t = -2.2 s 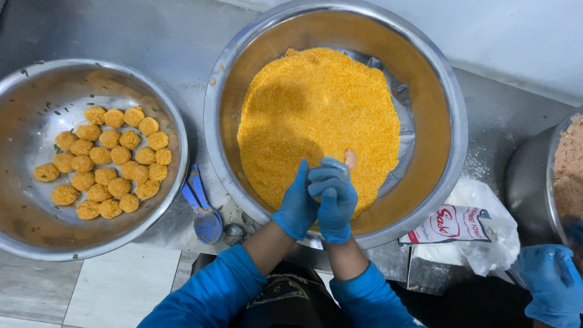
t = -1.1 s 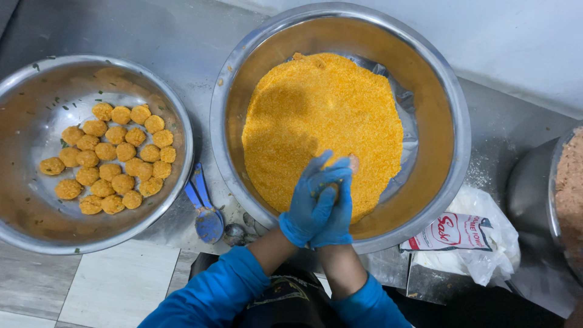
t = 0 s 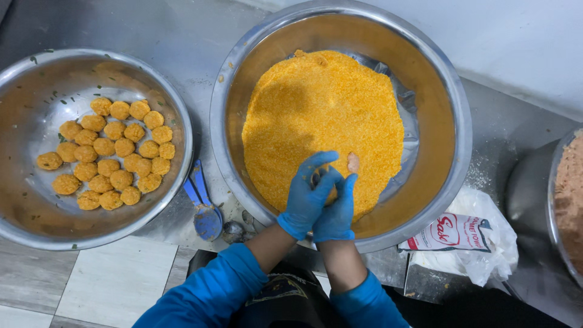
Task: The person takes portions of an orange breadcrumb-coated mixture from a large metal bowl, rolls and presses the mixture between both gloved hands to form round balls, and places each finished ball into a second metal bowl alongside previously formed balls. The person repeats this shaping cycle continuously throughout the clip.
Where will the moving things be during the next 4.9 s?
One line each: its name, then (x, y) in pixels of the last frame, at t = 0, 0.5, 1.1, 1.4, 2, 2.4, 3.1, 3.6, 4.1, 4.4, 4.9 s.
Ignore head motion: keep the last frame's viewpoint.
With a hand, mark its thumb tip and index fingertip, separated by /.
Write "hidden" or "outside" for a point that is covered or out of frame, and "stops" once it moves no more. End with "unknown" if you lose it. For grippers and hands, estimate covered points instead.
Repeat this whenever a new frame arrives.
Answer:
breadcrumb-coated ball: (328, 190) (326, 193) (321, 192) (314, 190) (311, 192) (313, 187) (305, 185) (215, 199) (164, 165) (114, 130) (80, 110)
left hand: (332, 175)/(330, 164) (322, 170)/(334, 171) (314, 173)/(322, 167) (303, 161)/(317, 173) (303, 167)/(320, 175) (311, 168)/(319, 165) (267, 183)/(282, 186) (205, 172)/(221, 180) (150, 148)/(163, 150) (114, 112)/(112, 110) (107, 87)/(103, 83)
right hand: (353, 178)/(327, 168) (351, 182)/(324, 169) (348, 180)/(319, 171) (346, 198)/(339, 175) (337, 197)/(326, 180) (327, 190)/(313, 179) (333, 168)/(310, 166) (217, 196)/(211, 182) (271, 198)/(270, 191) (268, 203)/(271, 197) (269, 200)/(275, 193)

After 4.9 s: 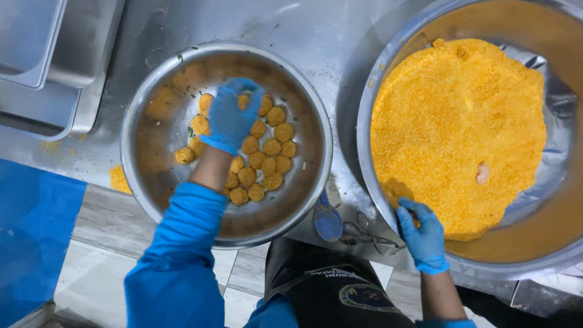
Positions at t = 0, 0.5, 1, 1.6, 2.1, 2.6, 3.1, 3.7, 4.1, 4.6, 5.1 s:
meat mixture ball: (483, 173) (483, 173) hidden hidden (463, 173) (429, 189) (455, 190) (442, 193) (439, 190) hidden hidden
left hand: (260, 92)/(255, 87) (402, 189)/(402, 170) (419, 183)/(422, 161) (420, 179)/(422, 170) (420, 162)/(424, 170) (419, 163)/(433, 171) (457, 198)/(457, 175) (448, 175)/(445, 176) (427, 166)/(444, 177) (443, 172)/(455, 175) (456, 189)/(460, 174)
right hand: (400, 212)/(404, 204) (402, 187)/(416, 173) (443, 182)/(467, 186) (467, 156)/(495, 154) (454, 168)/(454, 161) (469, 187)/(456, 180) (475, 184)/(454, 173) (479, 197)/(465, 181) (449, 184)/(449, 176) (452, 183)/(454, 174) (461, 185)/(448, 175)

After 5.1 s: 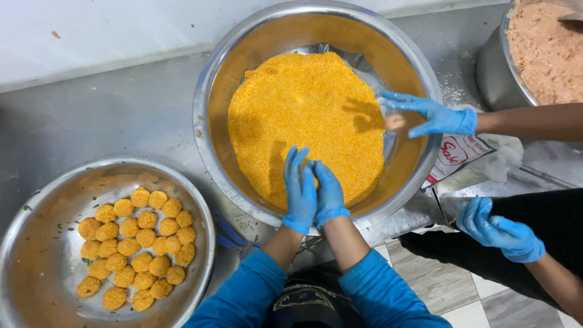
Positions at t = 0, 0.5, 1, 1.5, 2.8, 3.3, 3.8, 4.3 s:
meat mixture ball: hidden hidden (321, 181) (312, 181) hidden (307, 176) (139, 211) (79, 267)
left hand: (305, 170)/(306, 156) (312, 166)/(319, 165) (310, 167)/(318, 169) (298, 162)/(319, 168) (307, 166)/(317, 158) (297, 157)/(309, 160) (139, 191)/(143, 187) (55, 238)/(55, 239)
right hand: (320, 162)/(309, 160) (329, 165)/(316, 161) (337, 167)/(320, 163) (344, 165)/(323, 158) (342, 161)/(324, 159) (350, 160)/(337, 157) (332, 197)/(331, 185) (325, 204)/(328, 198)

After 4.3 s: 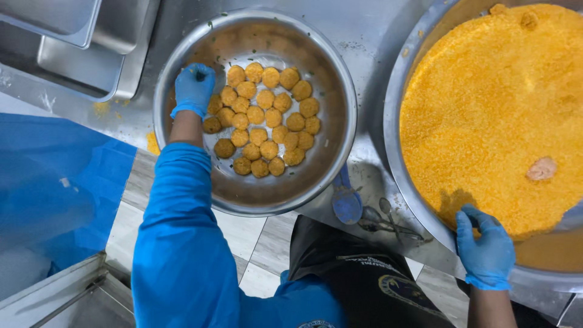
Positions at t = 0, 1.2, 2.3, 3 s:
meat mixture ball: (542, 169) hidden (494, 171) (484, 182)
left hand: (211, 66)/(210, 67) (479, 188)/(486, 167) (469, 150)/(488, 164) (488, 174)/(495, 159)
right hand: (461, 216)/(468, 212) (485, 167)/(499, 171) (479, 173)/(500, 153) (506, 174)/(494, 164)

